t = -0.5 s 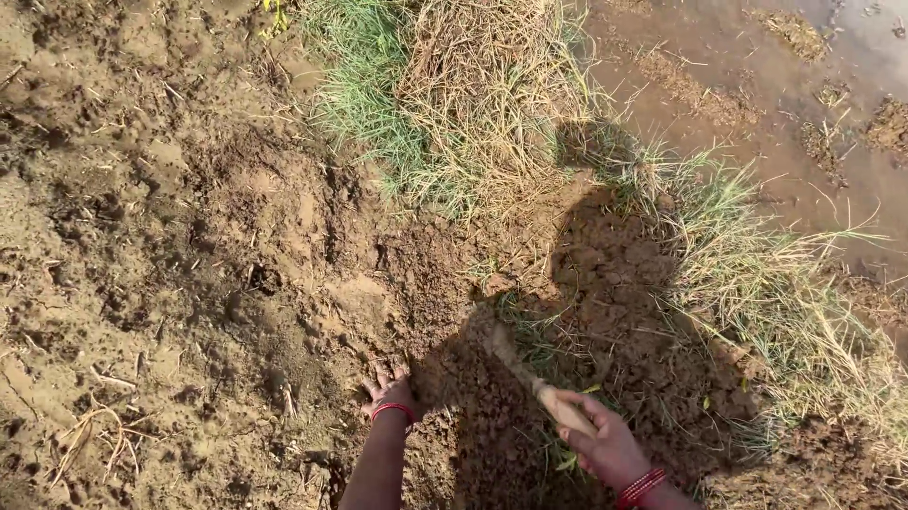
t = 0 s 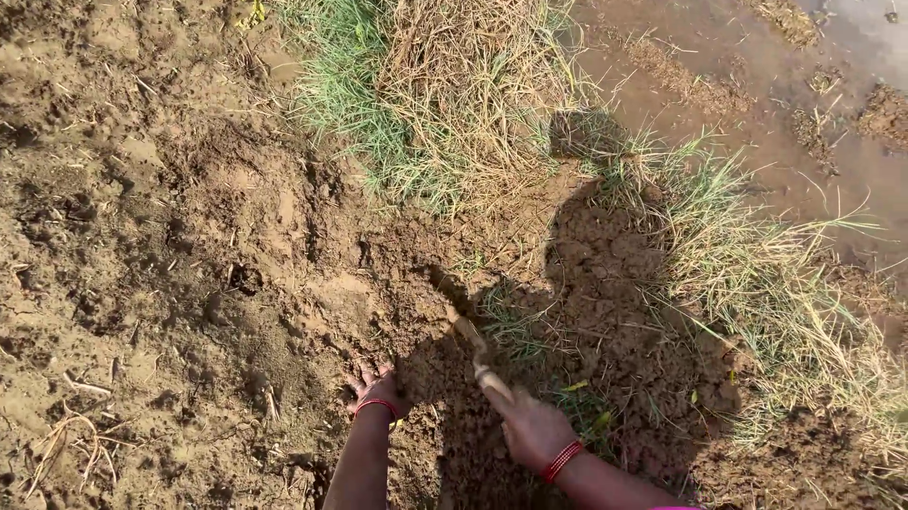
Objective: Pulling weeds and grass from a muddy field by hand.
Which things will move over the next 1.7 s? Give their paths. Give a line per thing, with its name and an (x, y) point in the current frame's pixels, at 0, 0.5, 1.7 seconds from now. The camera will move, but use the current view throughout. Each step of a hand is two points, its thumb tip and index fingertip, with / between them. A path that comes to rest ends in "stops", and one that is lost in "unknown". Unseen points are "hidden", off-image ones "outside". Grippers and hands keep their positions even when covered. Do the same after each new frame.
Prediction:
wooden-handled weeding tool: (480, 367) (469, 310) (476, 379)
right hand: (516, 427)/(493, 390) (495, 360)/(498, 329) (501, 430)/(491, 388)

